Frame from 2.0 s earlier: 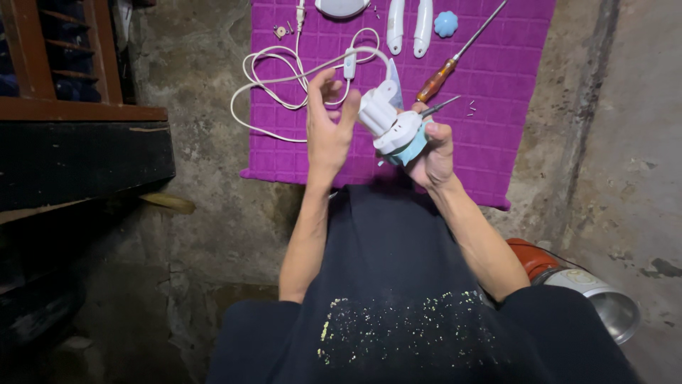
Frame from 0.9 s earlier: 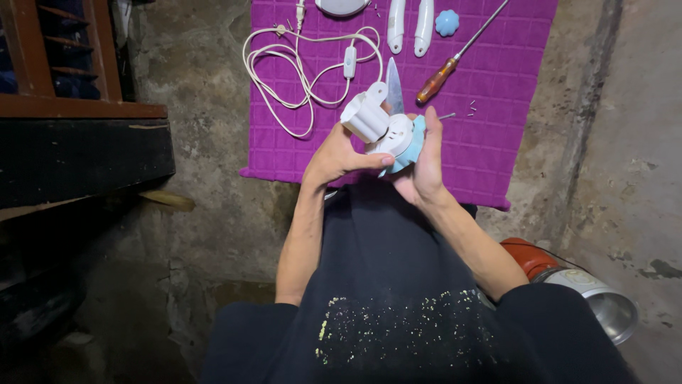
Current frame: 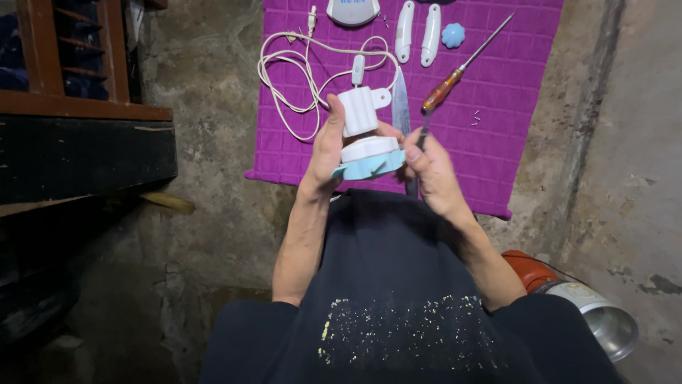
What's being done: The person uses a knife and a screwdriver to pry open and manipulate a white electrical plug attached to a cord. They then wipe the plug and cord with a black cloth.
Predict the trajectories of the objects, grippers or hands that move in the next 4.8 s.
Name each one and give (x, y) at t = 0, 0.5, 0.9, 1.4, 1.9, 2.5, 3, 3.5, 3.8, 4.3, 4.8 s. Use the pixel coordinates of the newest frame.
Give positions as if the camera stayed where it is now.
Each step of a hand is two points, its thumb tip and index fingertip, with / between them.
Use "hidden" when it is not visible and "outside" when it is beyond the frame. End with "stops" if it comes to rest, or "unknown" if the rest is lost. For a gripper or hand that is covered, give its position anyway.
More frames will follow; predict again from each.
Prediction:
white and blue fan motor with cord: (367, 137) (387, 164) (385, 160) (396, 158) (390, 162) (386, 143) (378, 146) (386, 160) (386, 160) (392, 160) (406, 183)
small black screwdriver: (421, 140) (432, 148) (459, 157) (419, 172) (429, 161) (402, 156) (394, 149) (419, 151) (420, 149) (428, 155) (444, 168)
left hand: (326, 99)/(388, 129) (409, 203)/(383, 134) (412, 190)/(383, 137) (390, 175)/(399, 136) (393, 183)/(397, 141) (387, 166)/(388, 126) (391, 168)/(381, 127) (400, 186)/(390, 139) (395, 182)/(391, 138) (400, 182)/(397, 137) (405, 208)/(415, 161)
right hand: (412, 145)/(401, 146) (406, 166)/(406, 122) (451, 161)/(442, 149) (427, 186)/(425, 161) (424, 175)/(424, 155) (421, 176)/(408, 149) (410, 166)/(403, 147) (414, 165)/(412, 147) (417, 164)/(408, 149) (421, 164)/(415, 152) (439, 181)/(428, 171)

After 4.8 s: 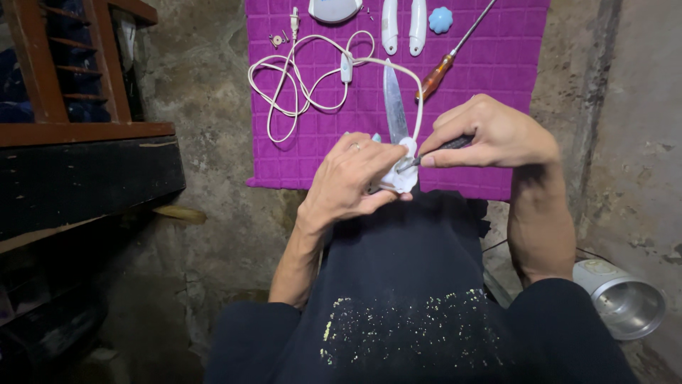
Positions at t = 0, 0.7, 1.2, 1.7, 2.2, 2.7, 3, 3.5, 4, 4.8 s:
white and blue fan motor with cord: (399, 171) (376, 164) (373, 150) (359, 149) (344, 162) (329, 158) (306, 117) (321, 79) (312, 71) (298, 93)
small black screwdriver: (436, 151) (413, 171) (396, 170) (444, 141) (407, 113) (394, 123) (370, 71) (375, 59) (372, 76) (337, 76)
left hand: (400, 196)/(405, 148) (393, 190)/(374, 139) (376, 162)/(372, 127) (382, 168)/(351, 126) (350, 180)/(354, 134) (335, 180)/(336, 132) (317, 141)/(302, 86) (305, 84)/(297, 37) (267, 46)/(261, 41) (283, 89)/(280, 82)
right hand: (432, 165)/(420, 156) (418, 182)/(425, 164) (397, 181)/(404, 165) (444, 150)/(437, 145) (380, 130)/(401, 122) (386, 134)/(384, 125) (330, 87)/(351, 72) (339, 100)/(364, 86) (323, 92)/(359, 76) (286, 117)/(325, 75)

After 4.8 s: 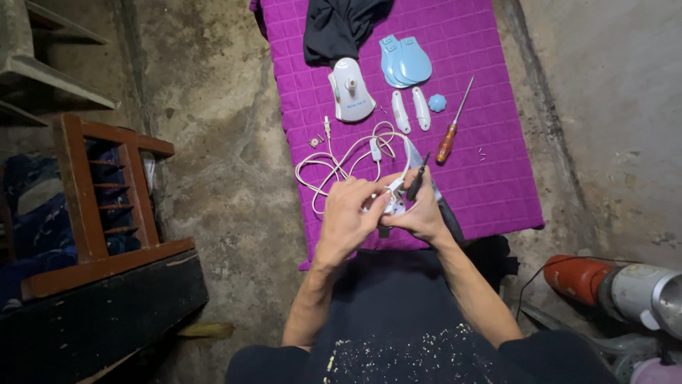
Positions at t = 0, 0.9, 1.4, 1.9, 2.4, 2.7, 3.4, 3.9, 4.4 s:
white and blue fan motor with cord: (393, 199) (388, 198) (389, 197) (386, 197) (379, 185) (371, 201) (364, 200) (359, 199) (352, 196)
small black screwdriver: (417, 180) (409, 179) (405, 177) (404, 180) (406, 180) (390, 189) (380, 207) (370, 205) (365, 206)
left hand: (389, 200)/(383, 196) (385, 188)/(381, 189) (383, 186)/(378, 185) (378, 185)/(371, 195) (359, 177)/(370, 164) (344, 184)/(365, 179) (352, 195)/(362, 187) (353, 198)/(360, 187) (342, 195)/(352, 182)
right hand: (379, 219)/(407, 182) (380, 209)/(402, 177) (380, 207)/(401, 180) (379, 208)/(400, 183) (372, 195)/(397, 183) (389, 198)/(387, 190) (383, 214)/(383, 206) (373, 212)/(380, 210) (369, 213)/(371, 205)

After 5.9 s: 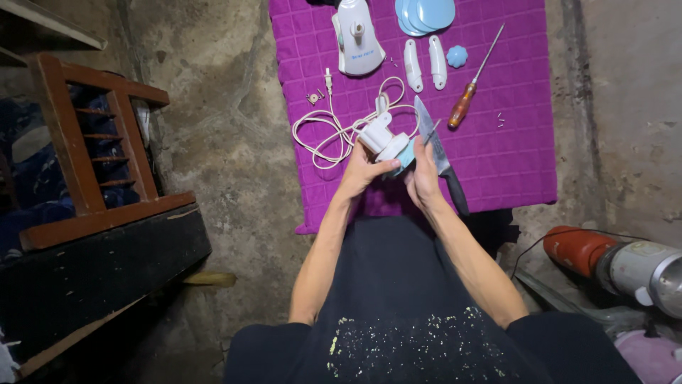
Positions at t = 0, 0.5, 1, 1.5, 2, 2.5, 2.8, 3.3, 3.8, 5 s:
white and blue fan motor with cord: (387, 143) (382, 148) (367, 145) (363, 159) (358, 146) stops
small black screwdriver: (429, 135) (424, 128) (421, 139) (423, 145) (426, 149) (434, 137) (474, 73) outside outside outside
kitchen knife with black handle: (440, 158) (440, 158) (440, 158) (440, 158) (453, 148) (451, 137) (498, 47) outside outside outside
long screwdriver with orange handle: (472, 85) (472, 85) (472, 85) (472, 85) (472, 85) (472, 85) (472, 85) (472, 85) (479, 43) outside
left hand: (395, 162)/(380, 125) (395, 176)/(382, 132) (384, 154)/(362, 130) (386, 164)/(355, 144) (420, 172)/(408, 170) (446, 143)/(434, 147) (495, 75)/(478, 81) outside (495, 37)/(481, 25) outside
right hand: (422, 140)/(412, 129) (415, 135)/(399, 128) (414, 139)/(408, 138) (421, 146)/(419, 143) (445, 155)/(458, 144) (457, 159)/(466, 150) (514, 90)/(515, 75) outside outside outside

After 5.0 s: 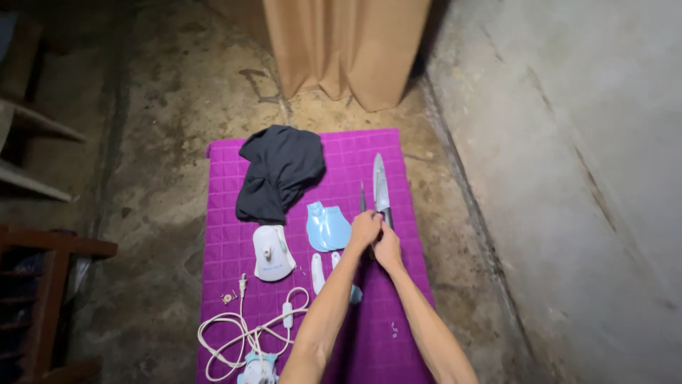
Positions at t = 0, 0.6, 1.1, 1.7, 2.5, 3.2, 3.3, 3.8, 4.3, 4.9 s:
long screwdriver with orange handle: (374, 219) (368, 206) (365, 215) (362, 226) stops
black cloth: (280, 171) (285, 169) (355, 177) (385, 364) outside outside outside (374, 383) (372, 380) (406, 377)
left hand: (380, 214)/(377, 216) (271, 186)/(259, 182) (249, 281)/(248, 290) outside outside outside outside outside (240, 355)/(235, 336) outside/(250, 369)
right hand: (372, 234)/(375, 221) (355, 231)/(362, 216) (356, 276)/(366, 244) outside outside outside outside outside outside outside

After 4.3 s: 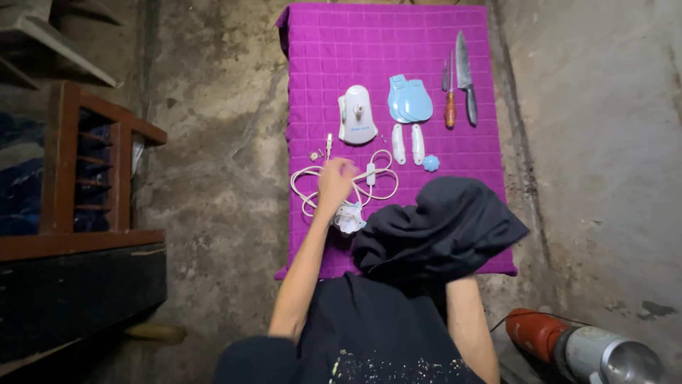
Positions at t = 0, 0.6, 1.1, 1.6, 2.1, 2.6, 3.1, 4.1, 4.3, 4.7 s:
white and blue fan motor with cord: (348, 219) (352, 214) (359, 232) (353, 230) stops
black cloth: (439, 234) (483, 229) (447, 214) (459, 213) (432, 251) (514, 274) (476, 229) (474, 190) (457, 188) (436, 183)
left hand: (359, 175)/(352, 162) (366, 212)/(351, 202) (357, 222)/(348, 212) (410, 223)/(407, 213) (365, 183)/(383, 174) (437, 304)/(451, 297) (439, 262)/(449, 266) (459, 250)/(444, 251) (451, 247)/(431, 245) (396, 201)/(385, 191)
right hand: (442, 213)/(432, 209) (506, 217)/(495, 210) (466, 178)/(455, 173) (469, 180)/(458, 174) (500, 271)/(487, 264) (522, 276)/(506, 264) (566, 204)/(559, 188) (473, 162)/(466, 148) (442, 168)/(435, 155) (437, 159)/(428, 149)

